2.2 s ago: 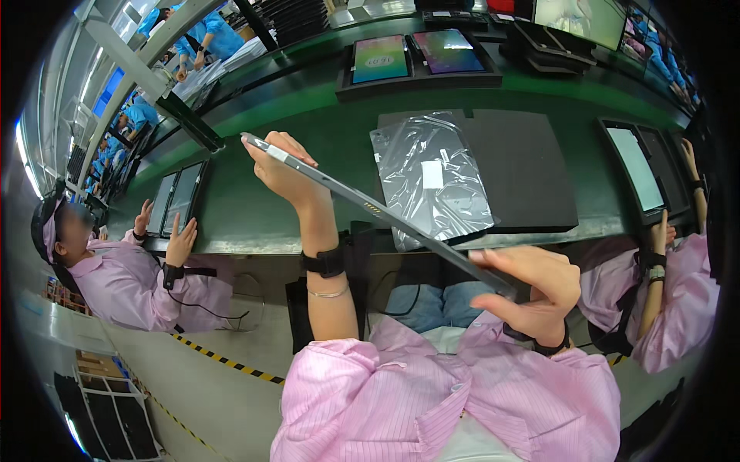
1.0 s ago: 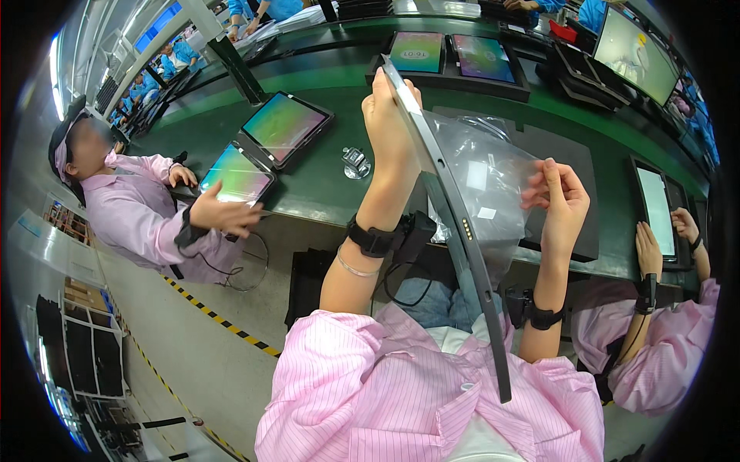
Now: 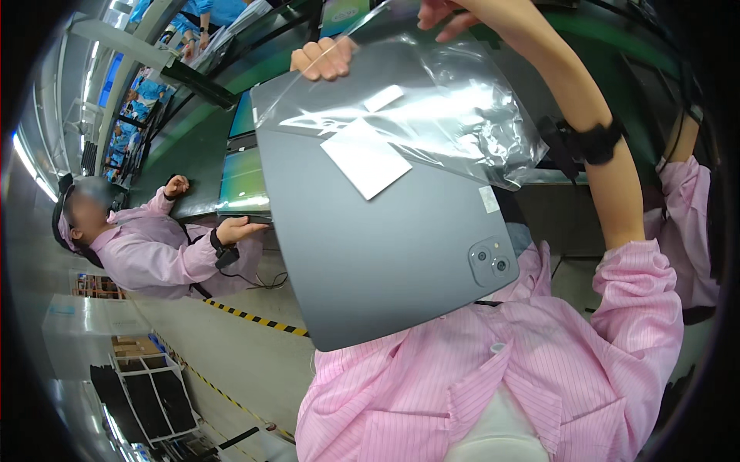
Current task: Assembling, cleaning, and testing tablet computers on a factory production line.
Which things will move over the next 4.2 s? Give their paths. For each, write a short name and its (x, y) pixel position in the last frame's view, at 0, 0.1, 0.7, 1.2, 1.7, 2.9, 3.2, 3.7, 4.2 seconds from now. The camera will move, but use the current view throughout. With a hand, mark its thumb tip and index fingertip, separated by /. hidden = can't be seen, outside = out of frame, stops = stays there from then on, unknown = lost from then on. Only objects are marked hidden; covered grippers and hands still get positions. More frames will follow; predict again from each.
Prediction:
grey tablet: (379, 202) (386, 197) (368, 211) (374, 209) (380, 207) (560, 105) (567, 105) stops
grey tablet: (463, 105) (463, 105) (463, 105) (463, 105) (463, 105) (460, 108) (462, 109) (446, 79) (467, 120)
clear plastic cover with label: (405, 115) (365, 111) (360, 199) (374, 195) (385, 193) hidden hidden hidden hidden
left hand: (300, 86)/(311, 79) (288, 84)/(314, 85) (262, 109)/(305, 117) (328, 94)/(370, 103) (374, 107)/(412, 114) (539, 161)/(523, 147) (527, 170)/(516, 149) (476, 79)/(407, 19) (434, 126)/(414, 88)
right hand: outside/(415, 2) outside (506, 216)/(495, 193) (501, 220)/(481, 188) (477, 211)/(461, 159) (605, 127)/(608, 117) (492, 203)/(486, 205) (472, 175)/(480, 127) (460, 199)/(453, 158)

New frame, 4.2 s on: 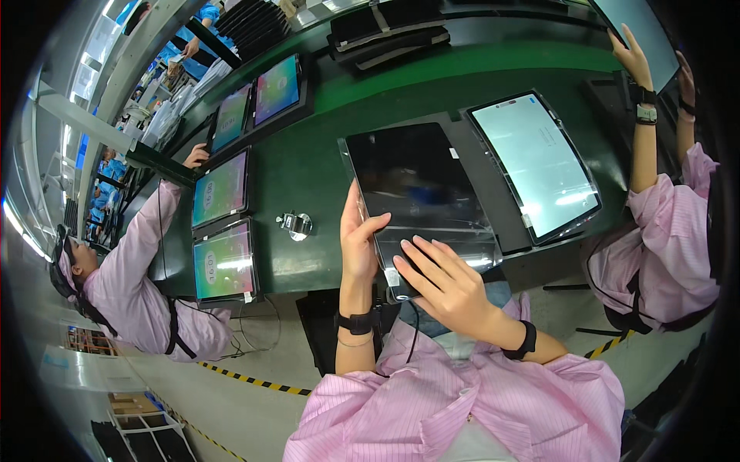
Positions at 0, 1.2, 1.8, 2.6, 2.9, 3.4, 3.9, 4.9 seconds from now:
left hand: (383, 219)/(360, 174) (430, 123)/(407, 103) (356, 225)/(362, 204) (370, 216)/(370, 195) (374, 220)/(362, 188) (367, 185)/(363, 156) (363, 219)/(345, 176) (372, 221)/(360, 174)
right hand: (417, 295)/(404, 260) (477, 270)/(487, 248) (498, 160)/(484, 138) (437, 189)/(411, 180) (470, 243)/(443, 226) (478, 257)/(464, 229) (504, 232)/(495, 201) (441, 166)/(424, 147)

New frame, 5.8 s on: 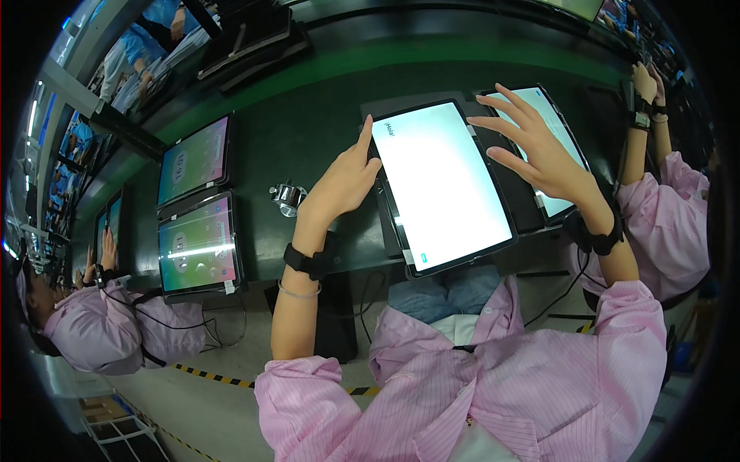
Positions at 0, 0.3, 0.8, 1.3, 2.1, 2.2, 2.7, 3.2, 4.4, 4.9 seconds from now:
left hand: (372, 162)/(364, 118) (378, 206)/(364, 149) (368, 222)/(352, 177) (367, 224)/(350, 179) (368, 226)/(348, 182) (368, 228)/(348, 181) (366, 227)/(347, 183) stops
right hand: (492, 154)/(480, 124) (492, 135)/(475, 112) (489, 123)/(467, 104) (533, 247)/(520, 236) (412, 169)/(401, 161) (388, 137)/(383, 129) (546, 94)/(536, 87) (572, 210)/(559, 201) (552, 91)/(545, 91) (602, 163)/(596, 156)

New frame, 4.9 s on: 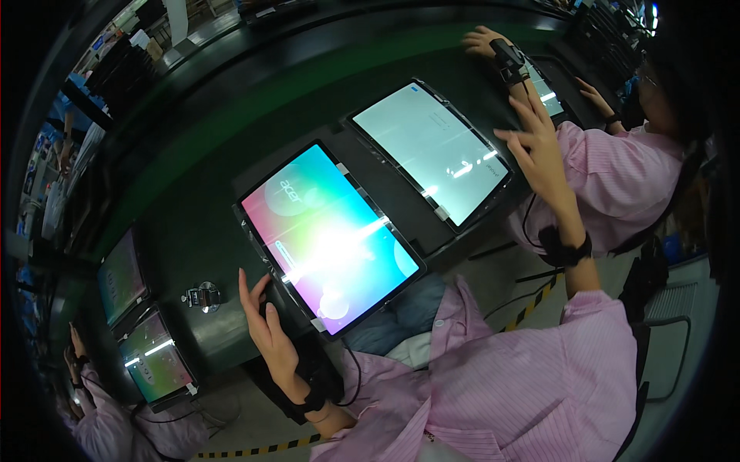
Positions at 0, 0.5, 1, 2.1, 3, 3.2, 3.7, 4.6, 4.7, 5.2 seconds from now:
grey tablet: (330, 237) (330, 237) (330, 237) (330, 237) (330, 237) (330, 237) (330, 237) (327, 231) (334, 225) (429, 183)
left hand: (269, 304)/(243, 272) (356, 352)/(263, 301) (351, 341)/(256, 302) (290, 321)/(244, 292) (269, 316)/(245, 292) (271, 313)/(245, 290) (268, 327)/(265, 316) (377, 318)/(364, 329) (424, 325)/(404, 337) (538, 305)/(532, 308)
right hand: (509, 138)/(501, 132) (504, 212)/(524, 163) (491, 217)/(517, 160) (417, 141)/(401, 129) (439, 82)/(434, 79) (483, 93)/(473, 88) (520, 177)/(502, 165) (404, 176)/(403, 161) (406, 174)/(391, 191) (389, 196)/(356, 219)

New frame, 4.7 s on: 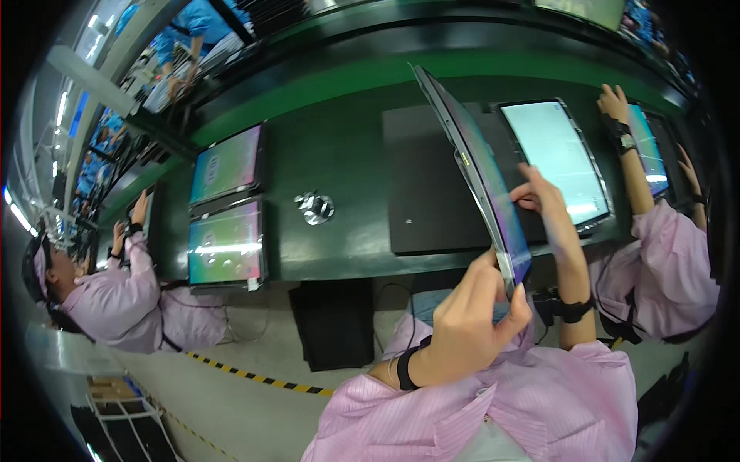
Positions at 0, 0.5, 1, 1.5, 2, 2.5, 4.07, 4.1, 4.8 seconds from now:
grey tablet: (557, 159) (557, 159) (557, 159) (545, 134) (471, 41) (410, 41) stops
grey tablet: (476, 179) (553, 182) (464, 179) (454, 161) (397, 54) (329, 59) stops
black foam tray: (499, 167) (499, 167) (499, 167) (506, 148) (437, 51) (369, 53) stops
grey tablet: (225, 244) (225, 244) (225, 244) (225, 244) (225, 244) (223, 253) (471, 212) (472, 210) (475, 201)
grey tablet: (227, 165) (227, 165) (227, 165) (227, 165) (227, 165) (219, 173) (560, 165) stops
black foam tray: (224, 202) (224, 202) (224, 202) (224, 202) (224, 202) (220, 208) (526, 188) (527, 186) (428, 200)
left hand: (517, 287)/(499, 289) (597, 320)/(594, 317) (425, 255)/(409, 248) (420, 232)/(394, 183) (279, 300)/(247, 294) (241, 291)/(256, 280) (445, 251)/(428, 249) (444, 249)/(430, 252) (440, 245)/(415, 216)
right hand: (535, 170)/(514, 182) (514, 184)/(481, 191) (492, 176)/(509, 157) (539, 215)/(537, 179) (471, 75)/(462, 56) (337, 97)/(327, 76) (595, 170)/(608, 179) (596, 172)/(610, 180) (525, 223)/(536, 194)

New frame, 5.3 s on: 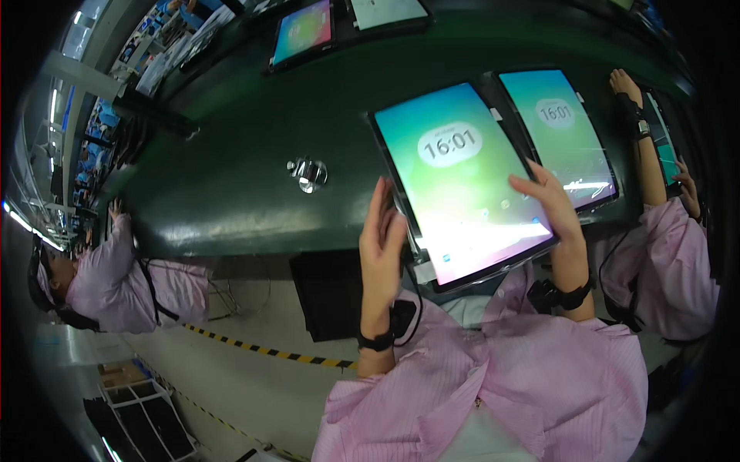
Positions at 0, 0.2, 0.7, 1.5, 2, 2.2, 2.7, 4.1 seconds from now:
grey tablet: (465, 182) (463, 179) (468, 186) (485, 163) (485, 190) (494, 195) (502, 221) (574, 226)
clear plastic cover with label: hidden hidden hidden hidden hidden hidden (434, 248) (613, 206)
left hand: (403, 215)/(385, 183) (412, 244)/(428, 207) (376, 222)/(267, 134) (386, 272)/(409, 227) (414, 319)/(435, 268) (419, 325)/(440, 276) (430, 334)/(442, 288) (592, 218)/(568, 249)
right hand: (511, 180)/(499, 161) (516, 175)/(497, 164) (552, 235)/(537, 185) (541, 148)/(536, 123) (532, 160)/(523, 136) (538, 163)/(528, 139) (554, 184)/(545, 152) (531, 129)/(505, 169)

